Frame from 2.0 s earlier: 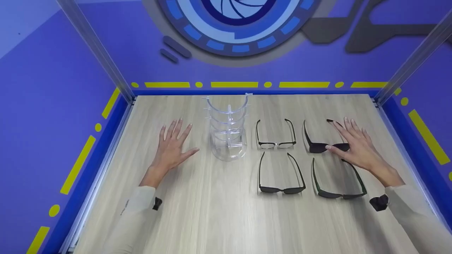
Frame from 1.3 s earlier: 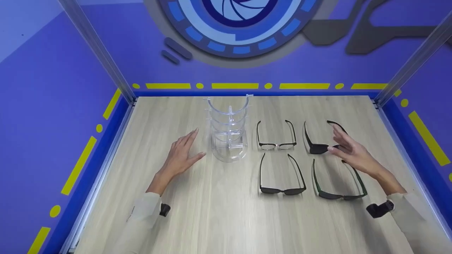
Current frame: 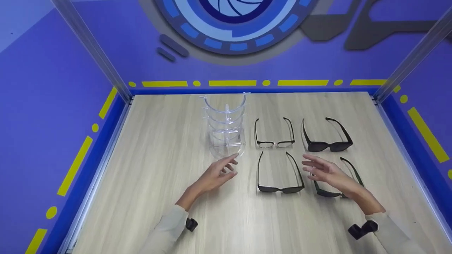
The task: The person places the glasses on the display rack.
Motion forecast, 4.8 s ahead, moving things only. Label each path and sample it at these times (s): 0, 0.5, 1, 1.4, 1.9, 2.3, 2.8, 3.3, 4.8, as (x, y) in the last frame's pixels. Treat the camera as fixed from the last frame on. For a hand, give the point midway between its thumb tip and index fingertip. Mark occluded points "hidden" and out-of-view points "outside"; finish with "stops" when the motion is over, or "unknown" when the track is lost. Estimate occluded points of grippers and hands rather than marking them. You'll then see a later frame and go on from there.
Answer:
thin black sunglasses: (280, 188) (280, 188) (280, 188) (280, 189) (278, 191) (273, 193) (264, 193) (261, 193) (246, 188)
left hand: (240, 166) (254, 176) (261, 178) (262, 177) (261, 178) (254, 180) (246, 181) (242, 181) (226, 179)
right hand: (308, 165) (305, 168) (303, 172) (303, 175) (302, 177) (297, 180) (288, 182) (285, 181) (270, 177)

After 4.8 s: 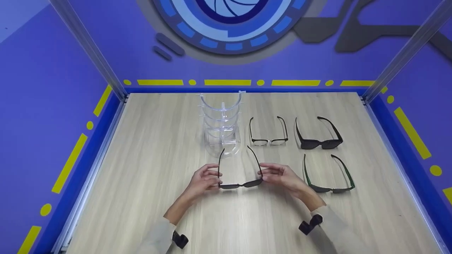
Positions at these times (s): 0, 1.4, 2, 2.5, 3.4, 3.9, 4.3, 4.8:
thin black sunglasses: (241, 184) (230, 169) (229, 159) (228, 149) (224, 140) stops
left hand: (222, 175) (210, 161) (210, 152) (210, 144) (207, 135) stops
right hand: (264, 174) (254, 160) (252, 150) (250, 141) (246, 134) stops

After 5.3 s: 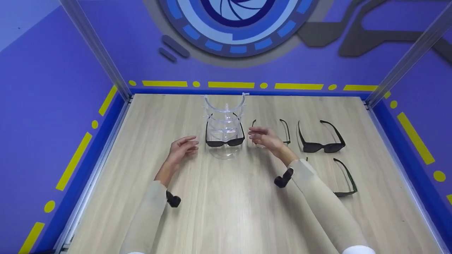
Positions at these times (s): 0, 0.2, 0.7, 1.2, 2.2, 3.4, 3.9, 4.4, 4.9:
left hand: (198, 143) (198, 146) (206, 153) (221, 156) (255, 167) (297, 179) (304, 179) (309, 179) (311, 180)
right hand: (253, 136) (254, 138) (263, 143) (281, 144) (320, 157) (367, 169) (360, 179) (357, 182) (356, 184)

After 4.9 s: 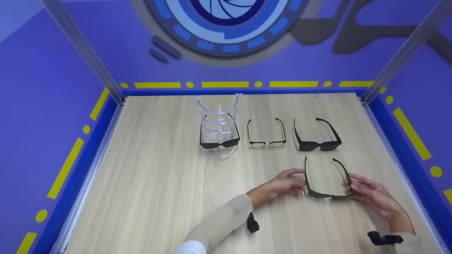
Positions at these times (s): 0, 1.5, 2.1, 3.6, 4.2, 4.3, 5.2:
green-framed sunglasses: (331, 195) (308, 203) (292, 200) (263, 193) (258, 192) (257, 191) (247, 183)
left hand: (307, 180) (287, 181) (274, 180) (245, 176) (239, 176) (238, 176) (227, 168)
right hand: (352, 182) (332, 188) (317, 184) (289, 179) (284, 177) (282, 176) (273, 168)

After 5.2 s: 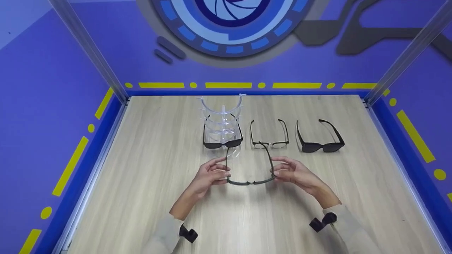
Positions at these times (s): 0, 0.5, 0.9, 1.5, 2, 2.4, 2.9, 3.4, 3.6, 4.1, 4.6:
green-framed sunglasses: (251, 182) (245, 176) (243, 177) (238, 173) (236, 167) (233, 161) (230, 153) (226, 146) (225, 144) (225, 139) (224, 136)
left hand: (230, 168) (223, 162) (221, 163) (216, 160) (213, 155) (211, 149) (208, 143) (207, 138) (206, 136) (205, 130) (205, 128)
right hand: (275, 169) (269, 163) (267, 163) (263, 159) (260, 153) (257, 148) (253, 140) (250, 135) (249, 134) (248, 128) (247, 126)

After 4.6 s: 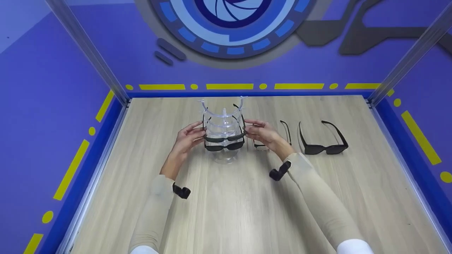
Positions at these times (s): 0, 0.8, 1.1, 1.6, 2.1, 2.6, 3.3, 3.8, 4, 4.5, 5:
left hand: (206, 130) (206, 131) (205, 130) (202, 133) (196, 142) (200, 151) (216, 161) (229, 166) (234, 166) (245, 162) (250, 157)
right hand: (249, 128) (248, 129) (248, 130) (254, 133) (261, 139) (269, 142) (288, 146) (295, 152) stops

